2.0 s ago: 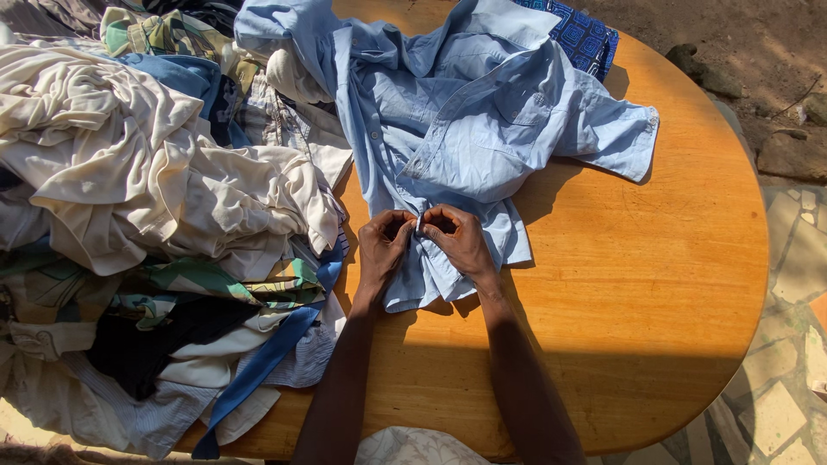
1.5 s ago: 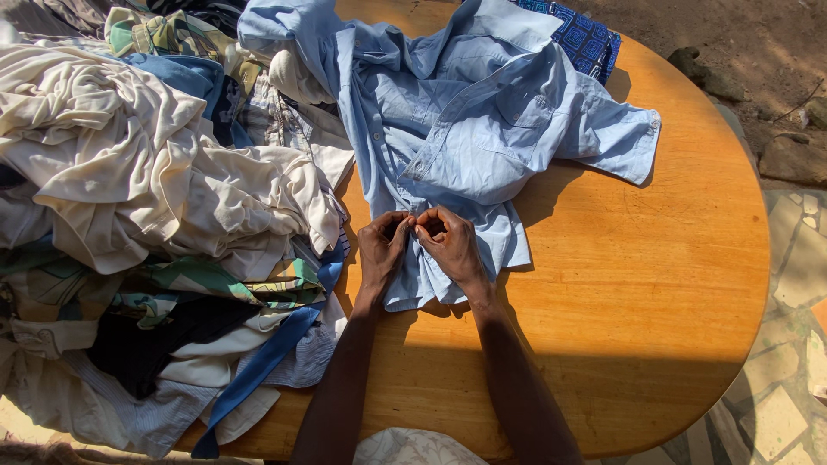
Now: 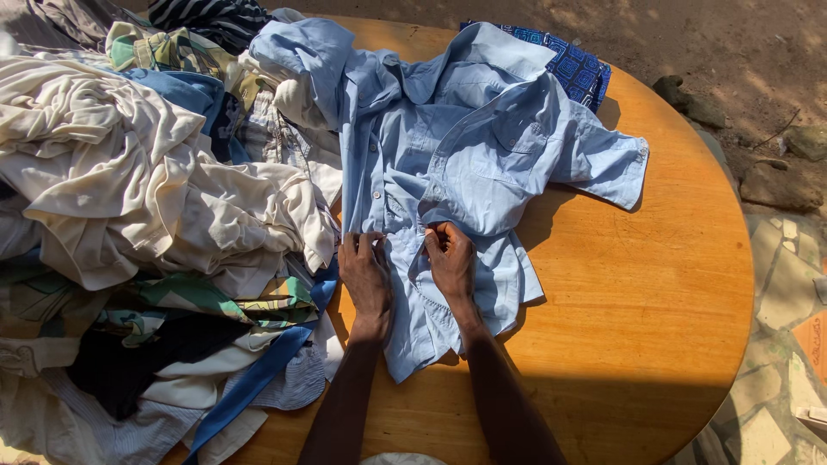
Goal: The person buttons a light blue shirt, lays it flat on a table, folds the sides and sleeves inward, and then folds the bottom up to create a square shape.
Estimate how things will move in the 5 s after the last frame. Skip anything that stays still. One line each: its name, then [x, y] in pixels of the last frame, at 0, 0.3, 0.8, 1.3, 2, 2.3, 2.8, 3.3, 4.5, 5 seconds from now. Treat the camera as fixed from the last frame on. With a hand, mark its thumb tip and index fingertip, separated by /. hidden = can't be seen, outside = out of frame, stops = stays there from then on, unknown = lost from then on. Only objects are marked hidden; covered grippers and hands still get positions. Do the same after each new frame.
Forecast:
left hand: [382, 241]/[379, 236] [388, 234]/[379, 235] [413, 232]/[410, 224] [412, 230]/[410, 224] [419, 235]/[413, 229] [419, 234]/[415, 229] [412, 234]/[410, 235] [406, 239]/[408, 238] [411, 239]/[407, 229] [411, 239]/[410, 230]
right hand: [426, 229]/[428, 235] [427, 233]/[431, 239] [422, 230]/[430, 237] [422, 228]/[433, 227] [426, 234]/[423, 231] [425, 238]/[424, 234] [419, 243]/[423, 239] [415, 248]/[420, 245] [421, 240]/[425, 239] [422, 238]/[425, 236]

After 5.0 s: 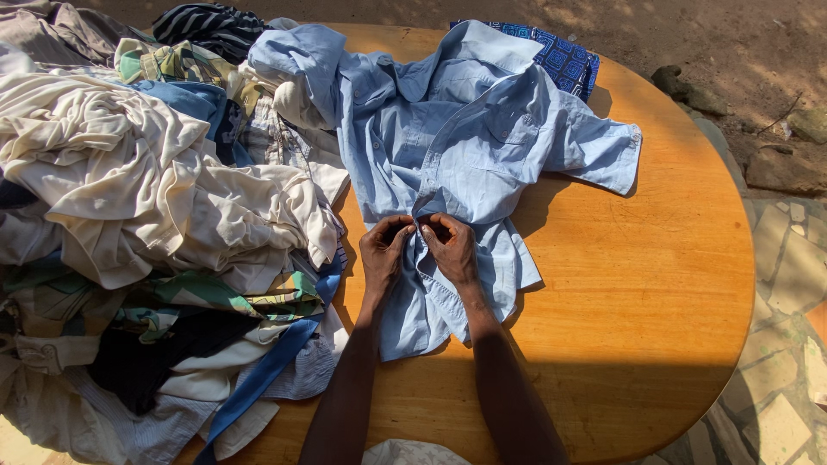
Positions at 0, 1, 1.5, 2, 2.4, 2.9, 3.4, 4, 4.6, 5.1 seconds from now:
light blue button-up shirt: [442, 161] [444, 160] [446, 176] stops
left hand: [409, 227]/[409, 218] [413, 222]/[400, 200] [419, 241]/[402, 231] [403, 205]/[403, 200] [410, 216]/[407, 206] [407, 217]/[407, 205] [414, 219]/[405, 214] [412, 215]/[410, 211] stops
right hand: [420, 225]/[423, 224] [430, 219]/[433, 223] [436, 244]/[440, 246] [412, 210]/[428, 210] [428, 209]/[430, 210] [407, 216]/[428, 216] [416, 210]/[426, 215] [421, 213]/[423, 214] stops

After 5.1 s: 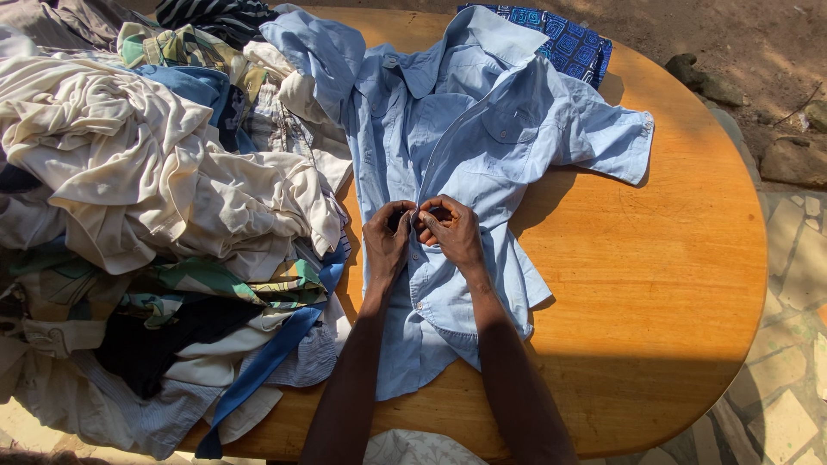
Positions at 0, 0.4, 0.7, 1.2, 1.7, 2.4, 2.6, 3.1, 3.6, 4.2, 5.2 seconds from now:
light blue button-up shirt: [443, 174] [444, 175] [443, 174] [445, 176] [446, 174] [444, 187] [433, 199] [440, 183] stops
left hand: [410, 212]/[413, 205] [411, 212]/[414, 205] [414, 209]/[414, 206] [411, 210]/[396, 203] [413, 214]/[409, 201] [409, 251]/[399, 219] [410, 206]/[402, 194] [415, 198]/[408, 194] [427, 188]/[429, 186] [427, 182]/[427, 183] [428, 195]/[430, 197]
right hand: [421, 213]/[420, 209] [419, 213]/[422, 210] [420, 216]/[423, 211] [416, 217]/[421, 214] [430, 206]/[428, 213] [452, 210]/[463, 228] [424, 173]/[452, 183] [431, 193]/[431, 201] [438, 188]/[437, 196] [438, 184]/[437, 189] [433, 198]/[434, 198]

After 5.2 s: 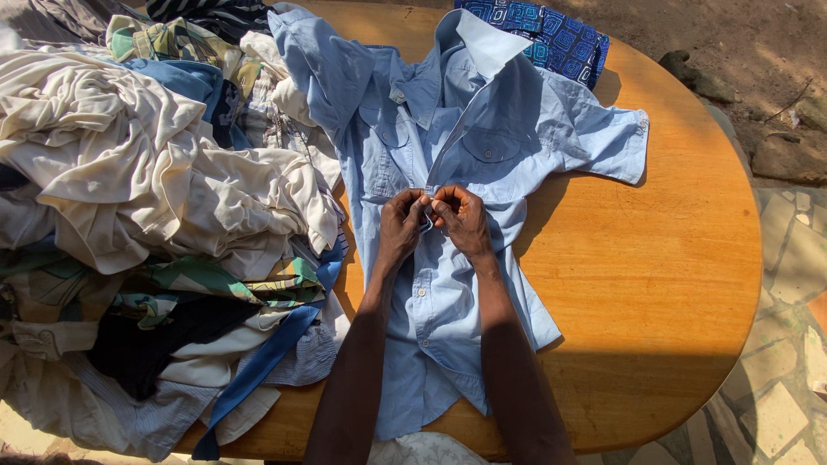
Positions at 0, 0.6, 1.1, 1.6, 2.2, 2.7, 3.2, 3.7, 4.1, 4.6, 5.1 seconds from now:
light blue button-up shirt: [442, 191] [442, 198] [447, 226] [448, 220] [444, 205] [441, 229] [438, 237] [439, 241] stops
left hand: [428, 197]/[430, 200] [430, 207]/[422, 199] [421, 189]/[418, 183] [420, 80]/[408, 72] [404, 118]/[404, 115] [408, 213]/[408, 207] [420, 196]/[420, 189] [434, 202]/[424, 201] [433, 204]/[430, 201] [436, 204]/[429, 201] [427, 202]/[426, 200]
right hand: [433, 201]/[434, 200] [452, 202]/[452, 193] [469, 143]/[478, 161] [525, 69]/[527, 86] [468, 112]/[469, 122] [451, 184]/[462, 194] [435, 204]/[447, 202] [444, 203]/[446, 202] [442, 206]/[444, 204] [442, 206]/[442, 203] [435, 209]/[438, 209]

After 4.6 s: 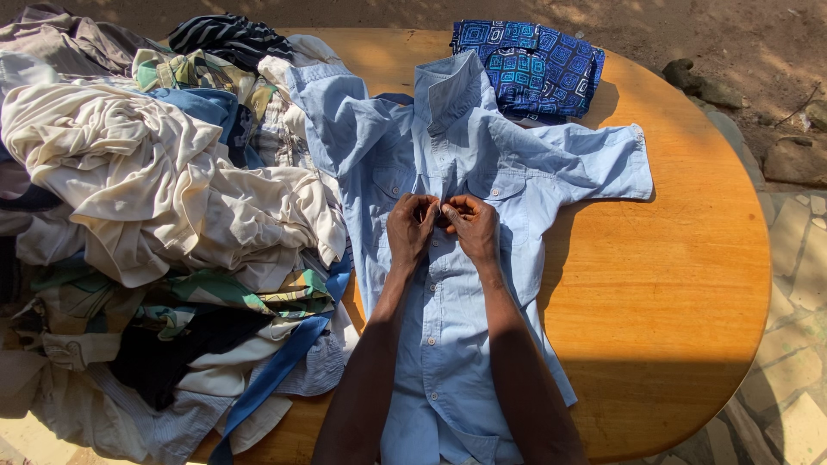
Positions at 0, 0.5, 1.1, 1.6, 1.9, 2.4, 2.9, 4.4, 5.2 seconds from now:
light blue button-up shirt: [445, 245] [441, 245] [463, 238] [464, 247] [465, 247] [453, 247] [448, 251] stops
left hand: [438, 203]/[432, 200] [429, 201]/[429, 200] [456, 213]/[455, 176] [445, 198]/[439, 193] [443, 181]/[439, 179] [438, 181]/[437, 177] [442, 186]/[438, 181] [430, 186]/[428, 186] [438, 185]/[433, 186]
right hand: [445, 205]/[445, 203] [438, 208]/[441, 208] [454, 168]/[474, 162] [469, 183]/[470, 187] [461, 187]/[464, 187] [448, 181]/[466, 188] [447, 182]/[462, 184] [436, 190]/[445, 192] [464, 175]/[460, 192]

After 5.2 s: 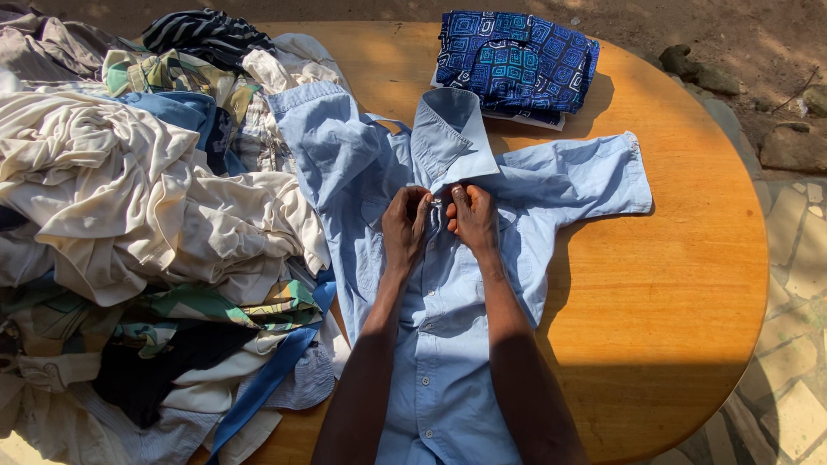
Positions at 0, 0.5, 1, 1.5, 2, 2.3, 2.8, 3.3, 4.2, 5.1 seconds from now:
light blue button-up shirt: [442, 265] [451, 256] [446, 258] [446, 264] [445, 271] [446, 271] [445, 270] [450, 270] [465, 263] [450, 266]
left hand: [428, 197]/[424, 197] [462, 154]/[422, 145] [391, 171]/[391, 169] [404, 194]/[417, 200] [368, 190]/[387, 190] [395, 191]/[396, 178] [396, 173]/[401, 165] [426, 187]/[420, 171] [441, 172]/[422, 140] [389, 239]/[362, 237]
right hand: [454, 184]/[451, 201] [468, 171]/[465, 177] [523, 174]/[517, 174] [526, 164]/[537, 151] [522, 177]/[508, 183] [525, 170]/[503, 182] [514, 180]/[506, 174] [515, 174]/[509, 165] [542, 162]/[554, 149] [422, 134]/[423, 122]

